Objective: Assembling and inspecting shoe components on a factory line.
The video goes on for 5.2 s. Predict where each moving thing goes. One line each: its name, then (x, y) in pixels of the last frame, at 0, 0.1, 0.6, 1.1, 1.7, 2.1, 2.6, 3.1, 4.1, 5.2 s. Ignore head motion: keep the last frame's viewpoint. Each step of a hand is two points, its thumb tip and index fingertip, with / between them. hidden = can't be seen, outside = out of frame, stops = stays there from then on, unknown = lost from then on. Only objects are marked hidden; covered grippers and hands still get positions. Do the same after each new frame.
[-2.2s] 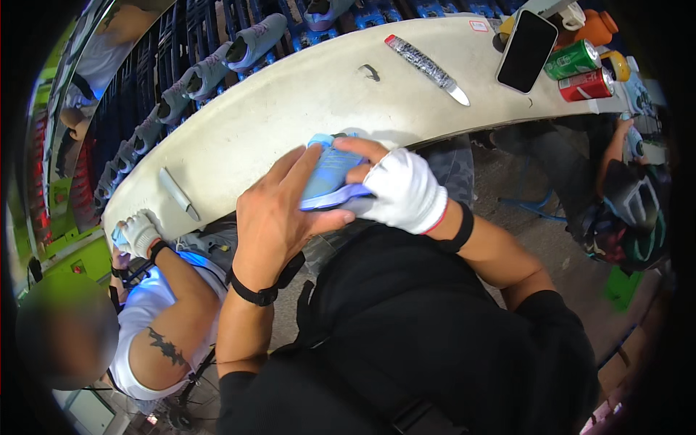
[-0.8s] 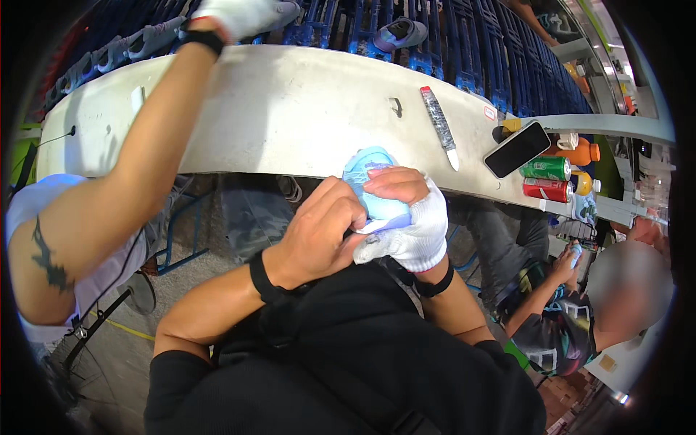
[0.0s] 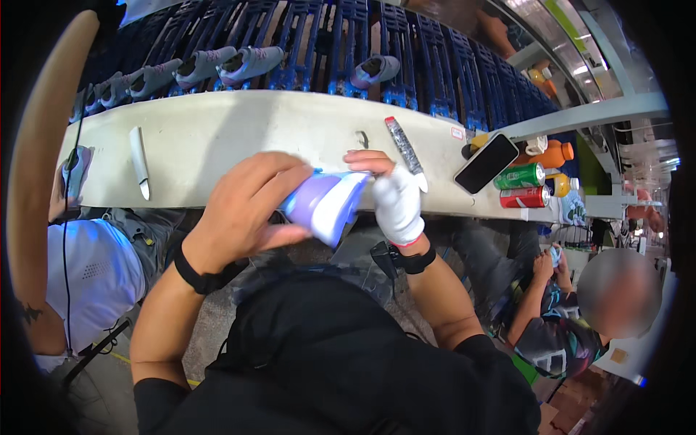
light blue and purple sneaker: (324, 202) (327, 185) (319, 156) (369, 164) (353, 193) (296, 212) (292, 216) (373, 221) hidden hidden
light blue sneaker upper: (375, 71) (375, 71) (375, 71) (375, 71) (375, 71) (375, 71) (375, 71) (375, 71) (288, 153) (300, 201)
left hand: (310, 227)/(309, 173) (316, 215)/(316, 163) (319, 176)/(305, 131) (361, 192)/(352, 152) (324, 212)/(348, 155) (298, 253)/(281, 201) (288, 242)/(276, 207) (371, 115)/(370, 79) (270, 159)/(277, 128) (297, 222)/(280, 210)
right hand: (361, 184)/(353, 160) (328, 204)/(333, 147) (369, 122)/(351, 111) (407, 147)/(392, 137) (353, 217)/(384, 179) (309, 236)/(322, 230) (298, 230)/(311, 184) (349, 267)/(387, 212) unknown

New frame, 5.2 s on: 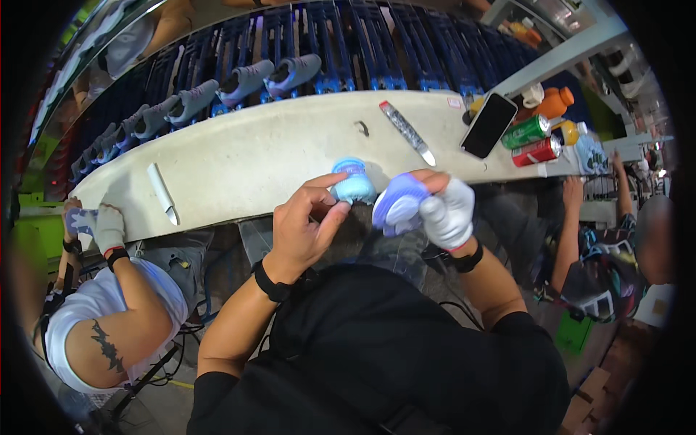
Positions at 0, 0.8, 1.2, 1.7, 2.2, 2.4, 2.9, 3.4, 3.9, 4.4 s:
light blue sneaker upper: (351, 182) (355, 192) (328, 201) (314, 209) (372, 194) (372, 199) (365, 201) (314, 168) (333, 156) (373, 162)
white and purple shoe sole: (400, 203) (364, 217) (326, 227) (319, 227) (384, 214) (387, 223) (374, 224) (345, 159) (349, 157) (384, 159)
left hand: (345, 207)/(330, 199) (358, 222)/(334, 218) (343, 238)/(327, 173) (317, 238)/(304, 185) (362, 228)/(359, 206) (367, 235)/(358, 223) (321, 220)/(330, 192) (328, 200)/(318, 145) (339, 178)/(318, 135) (369, 185)/(355, 148)
right hand: (422, 200)/(409, 195) (359, 228)/(381, 213) (328, 236)/(350, 224) (332, 228)/(339, 193) (364, 252)/(375, 187) (371, 247)/(379, 198) (416, 205)/(400, 181) (319, 163)/(322, 128) (349, 122)/(340, 114) (395, 135)/(386, 133)

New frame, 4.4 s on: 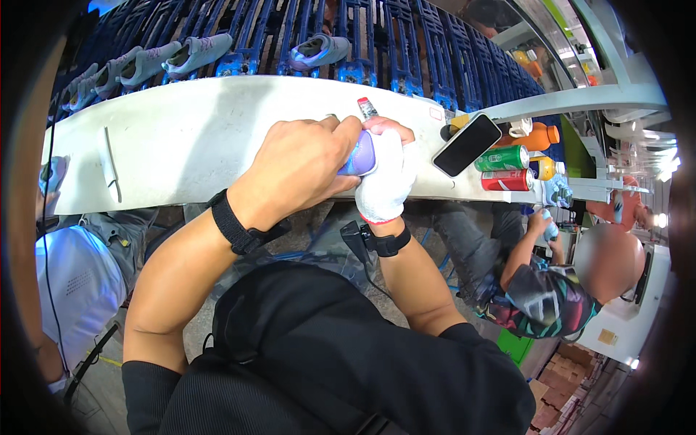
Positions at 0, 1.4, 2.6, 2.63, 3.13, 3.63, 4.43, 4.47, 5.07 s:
light blue sneaker upper: (357, 154) (321, 160) (287, 206) (296, 203) (342, 191) outside hidden hidden hidden
white and purple shoe sole: (374, 156) (342, 177) (311, 241) (326, 238) (357, 219) outside hidden hidden hidden
light blue sneaker upper: (320, 51) (320, 51) (320, 51) (320, 51) (344, 57) (237, 155) (292, 207) (286, 205) (283, 206)
white and purple shoe sole: hidden hidden hidden hidden hidden hidden hidden outside (294, 247)
left hand: (347, 177)/(342, 138) (305, 203)/(328, 130) (250, 186)/(258, 154) (259, 180)/(267, 151) (335, 70)/(325, 39) (234, 157)/(227, 131) (285, 210)/(300, 188) (275, 212)/(291, 192) (273, 246)/(260, 238)
right hand: (385, 133)/(376, 129) (328, 180)/(342, 144) (300, 261)/(330, 173) (305, 270)/(334, 179) (333, 227)/(372, 174) unknown

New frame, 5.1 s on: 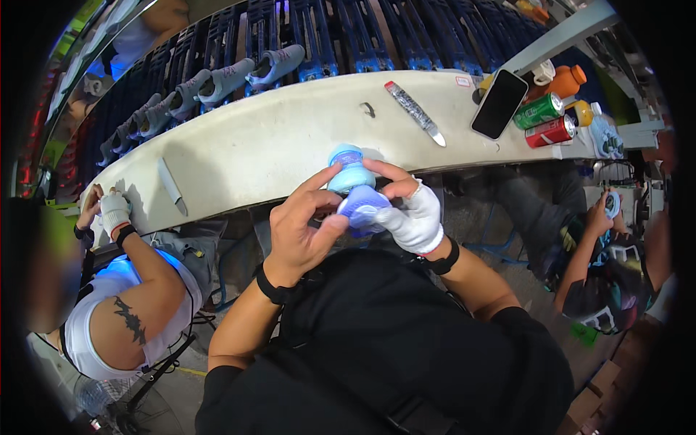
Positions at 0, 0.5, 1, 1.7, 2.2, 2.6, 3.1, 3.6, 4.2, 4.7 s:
light blue sneaker upper: (349, 171) (347, 181) (332, 178) (308, 186) (367, 182) (372, 188) (329, 183) (304, 149) (356, 155) (303, 217)
white and purple shoe sole: (364, 209) (354, 207) (336, 200) (310, 205) (377, 205) (384, 213) (358, 190) (345, 142) (373, 149) (307, 245)
left hand: (347, 208)/(335, 204) (349, 213)/(323, 208) (318, 207)/(305, 181) (312, 214)/(298, 176) (360, 217)/(350, 192) (361, 227)/(349, 208) (323, 205)/(311, 156) (316, 175)/(292, 134) (355, 183)/(333, 145) (296, 292)/(287, 176)
right hand: (373, 216)/(381, 198) (353, 218)/(377, 201) (328, 208)/(362, 198) (329, 209)/(346, 194) (352, 233)/(364, 176) (365, 235)/(373, 203) (390, 130)/(365, 140) (369, 111)/(344, 96) (380, 124)/(363, 119) (318, 238)/(330, 184)

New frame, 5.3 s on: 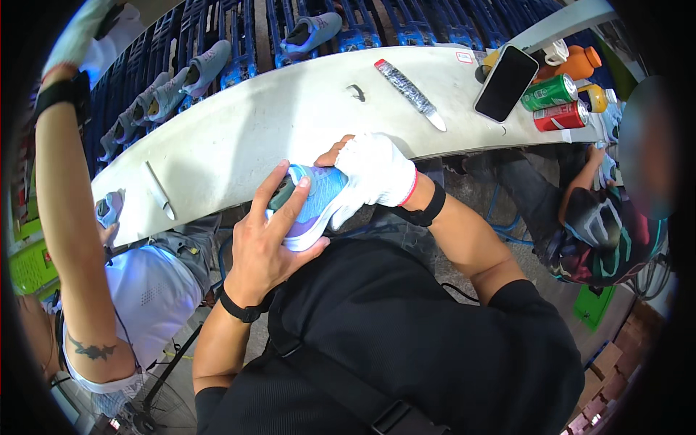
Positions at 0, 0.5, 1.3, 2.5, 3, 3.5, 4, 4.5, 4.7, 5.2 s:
light blue sneaker upper: (309, 201) (387, 170) hidden hidden hidden hidden hidden hidden hidden hidden
white and purple shoe sole: (319, 226) (389, 198) hidden hidden hidden hidden hidden hidden hidden hidden
light blue sneaker upper: (311, 33) (311, 33) (282, 141) (319, 166) (321, 173) (308, 176) (293, 188) (341, 185) (343, 186) (342, 191)
white and purple shoe sole: hidden hidden hidden (350, 206) (337, 199) (312, 201) (301, 210) (360, 208) (367, 208) (368, 214)
left hand: (315, 244)/(309, 183) (317, 51)/(284, 11) (281, 147)/(274, 123) (315, 207)/(301, 202) (327, 217)/(300, 209) (302, 221)/(272, 192) (303, 229)/(281, 180) (340, 219)/(322, 205) (343, 222)/(324, 214) (337, 223)/(320, 202)
right hand: (332, 214)/(324, 160) (383, 215)/(420, 152) unknown

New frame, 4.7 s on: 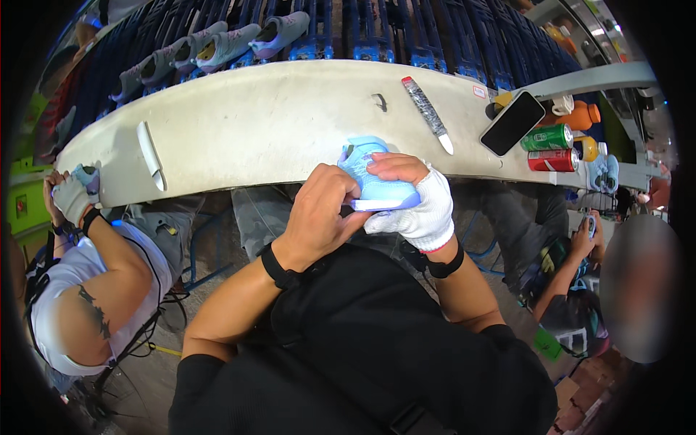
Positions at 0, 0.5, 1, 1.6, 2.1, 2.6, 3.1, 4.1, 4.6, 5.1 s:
light blue sneaker upper: (375, 174) (374, 178) (357, 155) (329, 128) (381, 122) (396, 149) (315, 201) (288, 204) (343, 172) hidden
white and purple shoe sole: (386, 202) (387, 207) (371, 177) (378, 122) (405, 119) (414, 150) (340, 206) (300, 219) (351, 197) hidden
left hand: (363, 211)/(355, 196) (359, 210)/(354, 184) (314, 190)/(344, 140) (339, 158)/(319, 108) (385, 156)/(367, 105) (384, 172)/(380, 131) (346, 235)/(325, 191) (268, 210)/(274, 176) (249, 143)/(259, 148) (254, 137)/(262, 145)
right hand: (362, 228)/(380, 174) (369, 233)/(381, 187) (436, 114)/(398, 121) (400, 96)/(377, 78) (430, 99)/(390, 86) (416, 132)/(413, 126) (323, 206)/(327, 165) (314, 226)/(321, 180) (335, 218)/(372, 155) unknown

